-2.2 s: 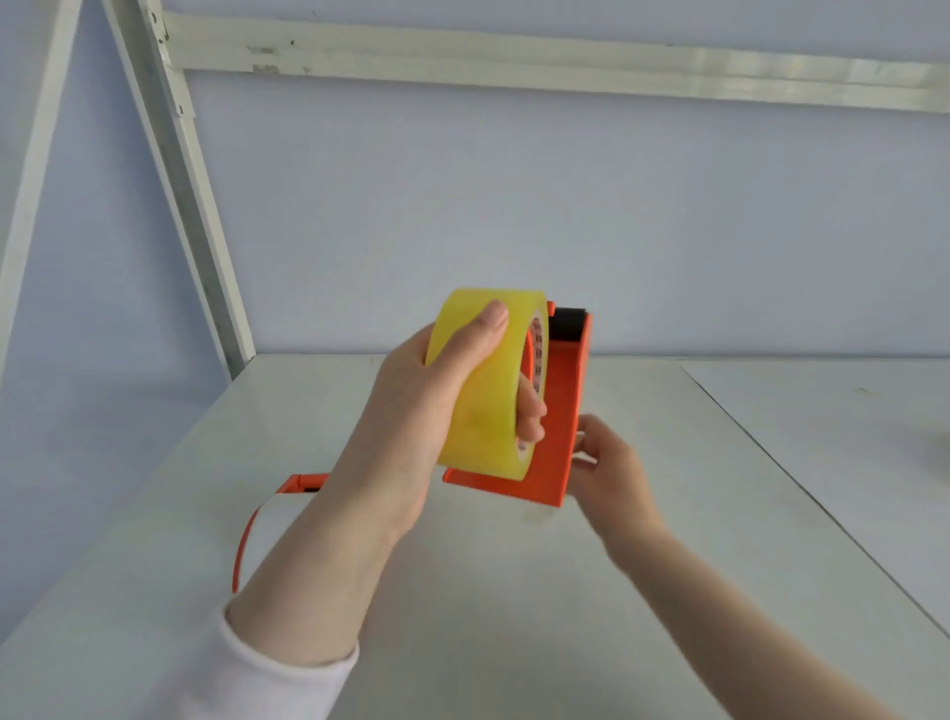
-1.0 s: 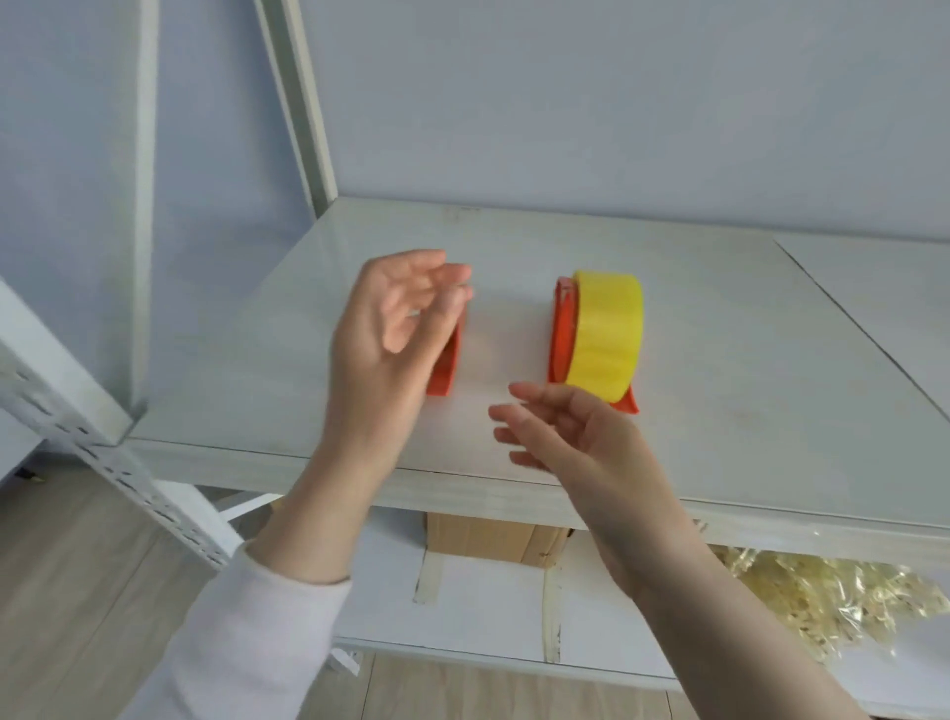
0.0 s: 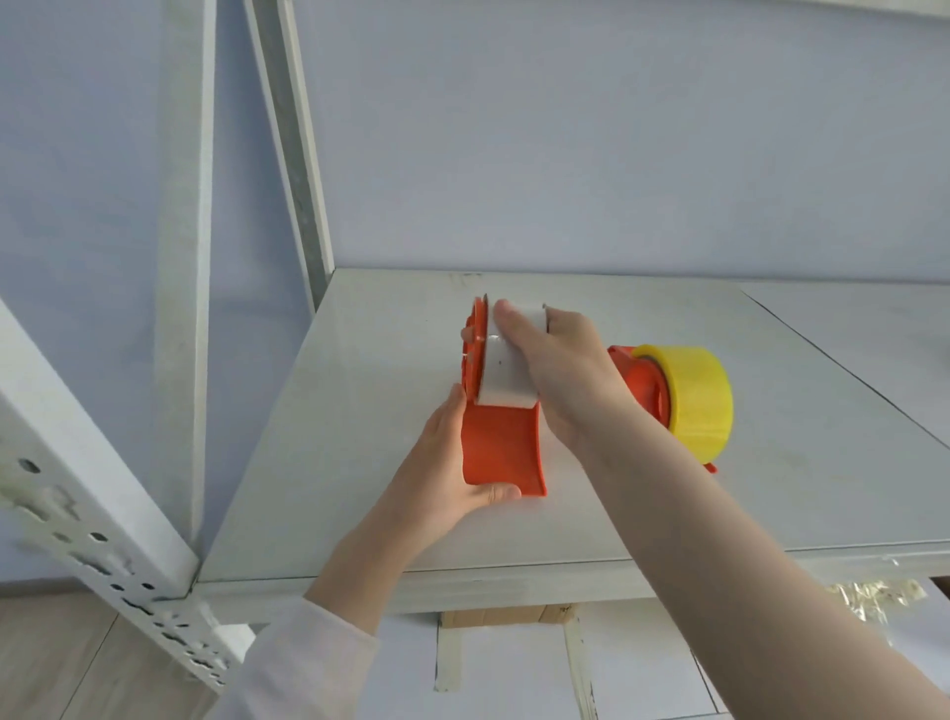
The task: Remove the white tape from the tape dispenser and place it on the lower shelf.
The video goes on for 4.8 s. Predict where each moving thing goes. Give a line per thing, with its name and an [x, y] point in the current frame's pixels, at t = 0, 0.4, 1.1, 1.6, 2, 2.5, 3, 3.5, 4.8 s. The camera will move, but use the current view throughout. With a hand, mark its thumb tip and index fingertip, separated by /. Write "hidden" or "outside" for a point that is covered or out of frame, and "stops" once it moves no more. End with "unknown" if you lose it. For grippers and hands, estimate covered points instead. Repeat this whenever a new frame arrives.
white tape roll: [511, 356] [514, 352] [638, 418] outside outside outside outside outside outside
left hand: [528, 494]/[478, 387] [489, 322]/[490, 321] [490, 443]/[475, 431] [905, 709]/[865, 640] outside outside outside outside outside
right hand: [495, 304]/[480, 330] [489, 290]/[502, 309] [664, 395]/[637, 382] outside outside outside outside outside outside

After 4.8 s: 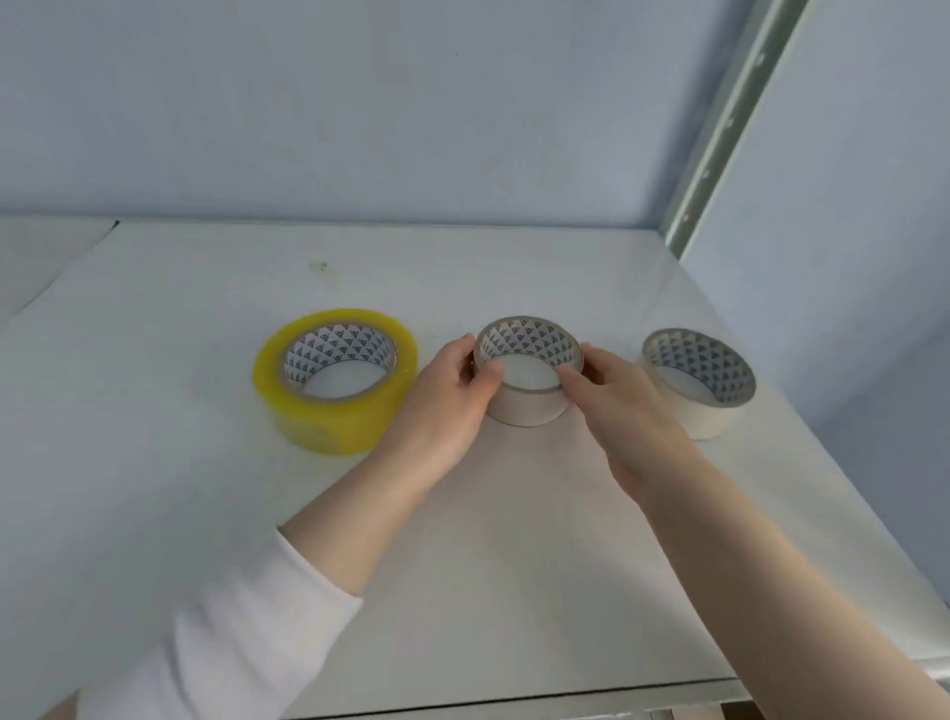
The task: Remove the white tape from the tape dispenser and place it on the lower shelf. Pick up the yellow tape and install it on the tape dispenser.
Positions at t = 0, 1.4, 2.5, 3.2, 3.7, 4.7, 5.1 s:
white tape roll: [527, 370] [437, 596] hidden hidden hidden hidden hidden
yellow tape roll: [337, 379] [190, 696] hidden hidden hidden hidden outside
left hand: [513, 352]/[511, 338] outside/[54, 657] unknown
right hand: [557, 366]/[545, 366] [274, 700]/[292, 638] unknown

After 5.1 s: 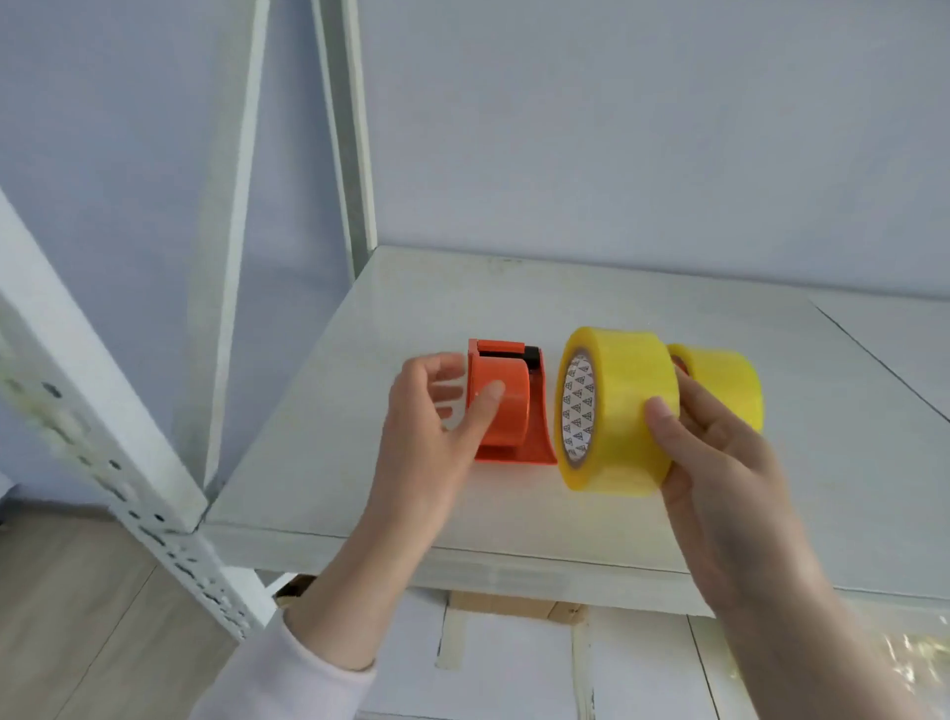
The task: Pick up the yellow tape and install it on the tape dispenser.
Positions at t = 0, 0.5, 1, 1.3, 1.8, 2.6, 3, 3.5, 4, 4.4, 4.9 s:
orange tape dispenser: [508, 401] [502, 411] [485, 435] [458, 413] [460, 412] [457, 403] stops
yellow tape roll: [615, 411] [583, 387] [518, 391] [493, 402] [492, 412] [489, 411] [487, 417] [486, 420] [488, 422] [489, 424] [484, 432]
left hand: [498, 378]/[473, 358] [506, 341]/[513, 348] [470, 331]/[528, 340] [528, 378]/[524, 358] [509, 405]/[522, 397] [509, 411]/[518, 398] [506, 389]/[520, 418] [498, 374]/[528, 422] [507, 400]/[526, 423] [508, 381]/[523, 421] [504, 417]/[506, 401]
right hand: [657, 412]/[639, 358] [601, 385]/[605, 336] [525, 397]/[525, 343] [510, 391]/[505, 353] [498, 333]/[501, 338] [481, 311]/[488, 314] [543, 218]/[509, 245] [488, 283]/[487, 295] [496, 305]/[501, 306] [480, 292]/[478, 310] [535, 350]/[544, 361]

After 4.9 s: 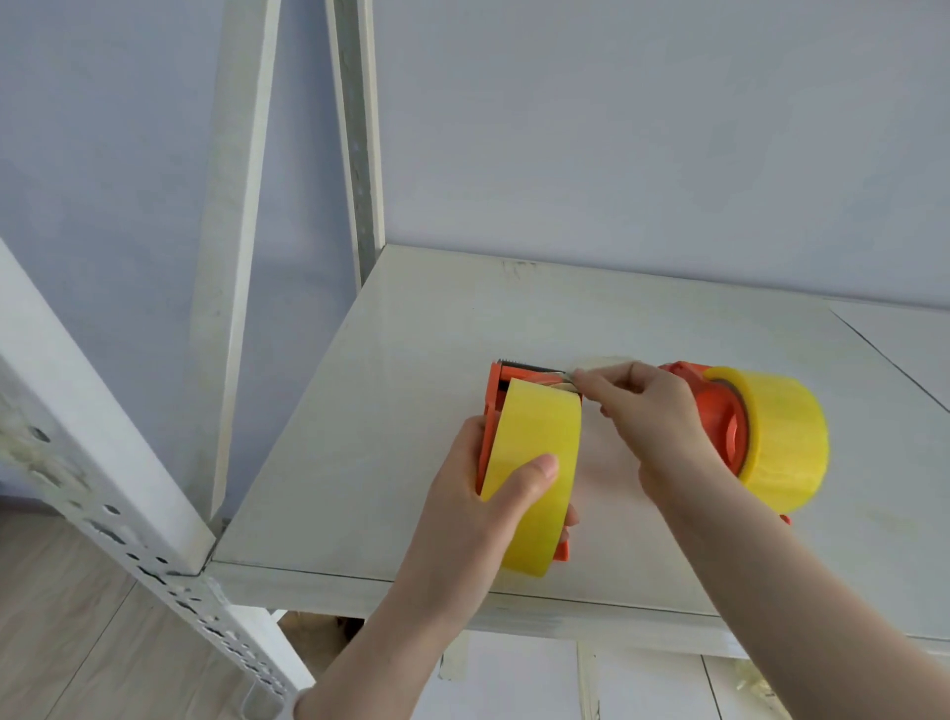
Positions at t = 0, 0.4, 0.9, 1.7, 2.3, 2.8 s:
orange tape dispenser: [494, 430] [496, 431] [557, 450] [590, 459] [588, 401] [589, 250]
yellow tape roll: [531, 472] [530, 475] [530, 483] [539, 485] [518, 415] [482, 181]
left hand: [560, 459]/[552, 435] [558, 473]/[546, 438] [543, 487]/[536, 434] [563, 487]/[563, 437] [534, 401]/[547, 406] [551, 88]/[556, 213]
right hand: [571, 370]/[582, 383] [570, 385]/[578, 387] [549, 360]/[558, 355] [605, 295]/[588, 244] [555, 246]/[550, 244] [605, 194]/[586, 193]

